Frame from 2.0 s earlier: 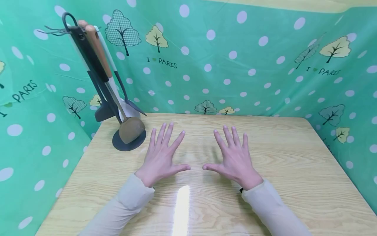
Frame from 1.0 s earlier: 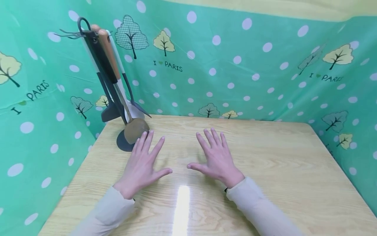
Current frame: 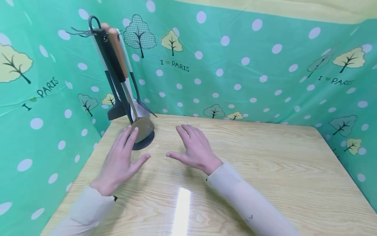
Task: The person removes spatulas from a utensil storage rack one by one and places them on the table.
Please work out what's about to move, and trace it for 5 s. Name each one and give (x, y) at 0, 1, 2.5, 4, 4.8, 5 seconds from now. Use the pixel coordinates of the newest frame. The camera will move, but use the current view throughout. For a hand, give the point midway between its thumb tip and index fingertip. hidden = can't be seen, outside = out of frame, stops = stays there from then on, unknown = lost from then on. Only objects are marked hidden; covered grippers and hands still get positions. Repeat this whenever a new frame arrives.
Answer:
left hand: (140, 143) (121, 127) (127, 118) (129, 118) (132, 120) (133, 121)
right hand: (170, 140) (146, 123) (130, 110) (131, 112) (136, 114) (137, 115)

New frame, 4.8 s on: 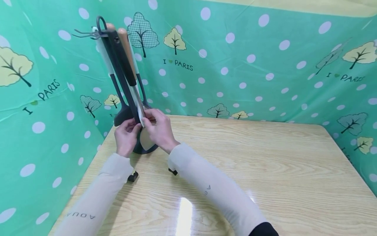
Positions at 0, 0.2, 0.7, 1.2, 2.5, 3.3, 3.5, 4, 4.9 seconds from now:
black utensil rack with hanging utensils: (125, 92) (127, 92) (130, 93) (133, 94) (144, 97) (153, 98) (155, 98) (160, 98) (168, 99)
metal spatula with black handle: (136, 94) (137, 94) (141, 95) (145, 96) (158, 99) (167, 101) (169, 101) (175, 102) (183, 103)
white spatula with wooden handle: (135, 83) (136, 83) (140, 84) (143, 86) (152, 89) (160, 91) (163, 91) (169, 92) (178, 92)
left hand: (135, 121) (136, 122) (139, 122) (142, 124) (151, 128) (158, 129) (160, 130) (165, 131) (170, 132)
right hand: (139, 116) (140, 116) (144, 118) (148, 119) (159, 123) (168, 125) (170, 126) (175, 127) (180, 129)

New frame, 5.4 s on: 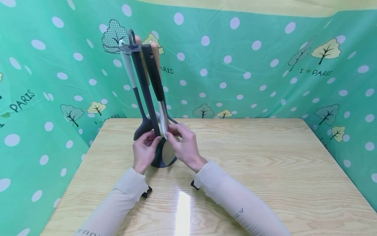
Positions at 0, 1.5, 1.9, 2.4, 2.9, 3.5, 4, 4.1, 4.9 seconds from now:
metal spatula with black handle: (163, 106) (170, 104) (185, 104) (205, 106) (224, 107) (243, 110) (257, 114) (260, 115) (289, 119)
right hand: (164, 132) (167, 130) (183, 132) (201, 132) (218, 132) (239, 134) (253, 138) (256, 138) (286, 140)

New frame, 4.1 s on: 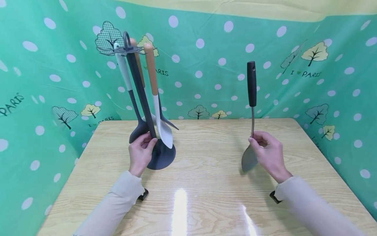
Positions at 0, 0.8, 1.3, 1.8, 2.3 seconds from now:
metal spatula with black handle: (253, 115) (281, 118) (293, 123) (296, 129) (302, 137)
right hand: (250, 137) (278, 139) (293, 141) (297, 144) (304, 149)

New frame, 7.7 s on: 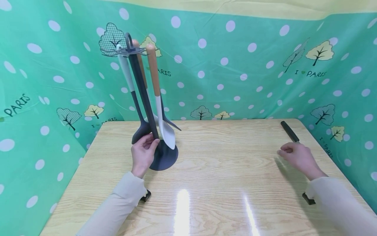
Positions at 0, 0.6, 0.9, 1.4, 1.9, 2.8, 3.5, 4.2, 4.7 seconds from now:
right hand: (279, 151) (268, 149) (262, 149) (249, 151) (239, 152) (223, 151) (207, 150) (193, 147) (182, 142)

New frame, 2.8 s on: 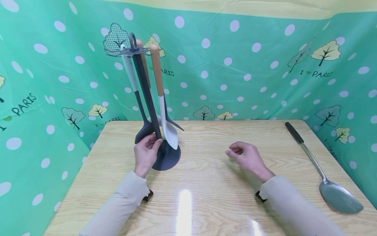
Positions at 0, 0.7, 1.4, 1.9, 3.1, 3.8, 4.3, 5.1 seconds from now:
right hand: (226, 152) (210, 151) (196, 147) (185, 142) (166, 127) (161, 124) (159, 120) (156, 116)

